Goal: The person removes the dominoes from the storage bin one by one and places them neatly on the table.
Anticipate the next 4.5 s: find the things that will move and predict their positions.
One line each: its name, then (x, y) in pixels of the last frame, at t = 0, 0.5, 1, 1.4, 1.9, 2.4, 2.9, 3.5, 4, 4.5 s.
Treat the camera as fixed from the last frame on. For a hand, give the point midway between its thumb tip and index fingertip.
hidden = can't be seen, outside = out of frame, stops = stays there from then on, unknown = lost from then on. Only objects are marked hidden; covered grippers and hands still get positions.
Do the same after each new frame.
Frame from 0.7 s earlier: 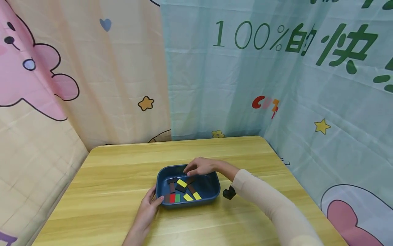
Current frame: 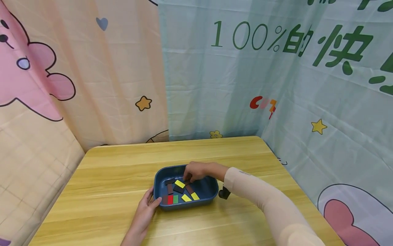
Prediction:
brown domino: (188, 181) (188, 181) (190, 178) (200, 166) (217, 163) (225, 171) (223, 173) stops
right hand: (185, 182) (187, 184) (191, 180) (200, 167) (216, 163) (224, 170) (223, 173) (223, 169) (218, 163) (206, 164)

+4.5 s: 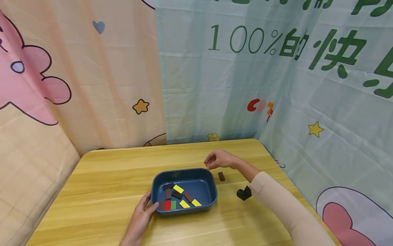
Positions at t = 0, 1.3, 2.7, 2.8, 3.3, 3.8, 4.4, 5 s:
yellow domino: (196, 203) (196, 203) (196, 192) (196, 190) (203, 176) (215, 167) (224, 168) (228, 174)
right hand: (204, 168) (192, 198) (193, 194) (193, 192) (200, 177) (213, 166) (223, 168) (226, 174)

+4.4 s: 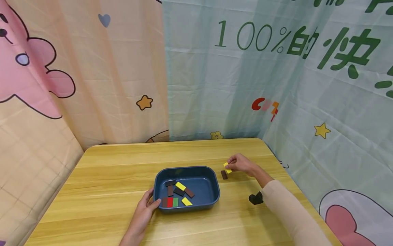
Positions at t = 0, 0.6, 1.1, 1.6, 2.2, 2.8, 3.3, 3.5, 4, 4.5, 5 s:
yellow domino: (228, 167) (231, 173) stops
right hand: (226, 167) (229, 173) (230, 175) (229, 169) (219, 167) (204, 174) (193, 180) (190, 183) (185, 187) (186, 192) (185, 192)

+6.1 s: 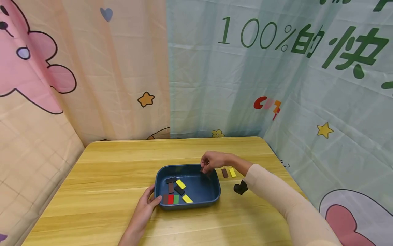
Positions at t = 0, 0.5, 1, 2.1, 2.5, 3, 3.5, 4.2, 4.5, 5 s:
brown domino: (204, 170) (221, 164) (233, 163) (239, 172) stops
right hand: (201, 172) (218, 163) (231, 163) (236, 172) (237, 172) (236, 165) (229, 164) (217, 166) (211, 167) (198, 174)

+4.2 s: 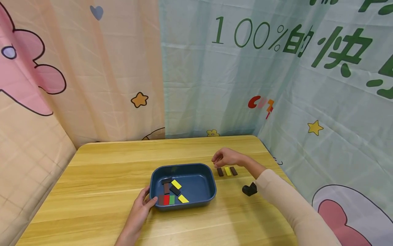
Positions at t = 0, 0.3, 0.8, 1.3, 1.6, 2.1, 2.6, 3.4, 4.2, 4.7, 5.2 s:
yellow domino: (183, 199) (183, 199) (183, 199) (183, 199) (183, 199) (183, 199) (185, 197) (191, 175) (217, 165) (228, 165) (238, 167)
right hand: (212, 165) (207, 166) (194, 174) (180, 186) (180, 196) (179, 202) (179, 198) (183, 176) (212, 164) (223, 162) (234, 164)

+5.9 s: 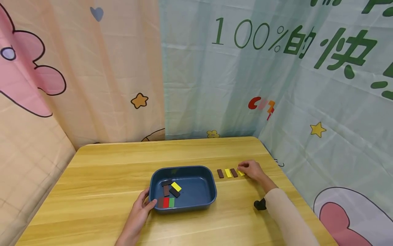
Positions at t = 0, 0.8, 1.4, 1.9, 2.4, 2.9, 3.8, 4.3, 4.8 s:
right hand: (238, 168) (230, 162) (215, 163) (205, 164) (193, 166) (179, 174) (171, 185) (173, 189) (172, 190)

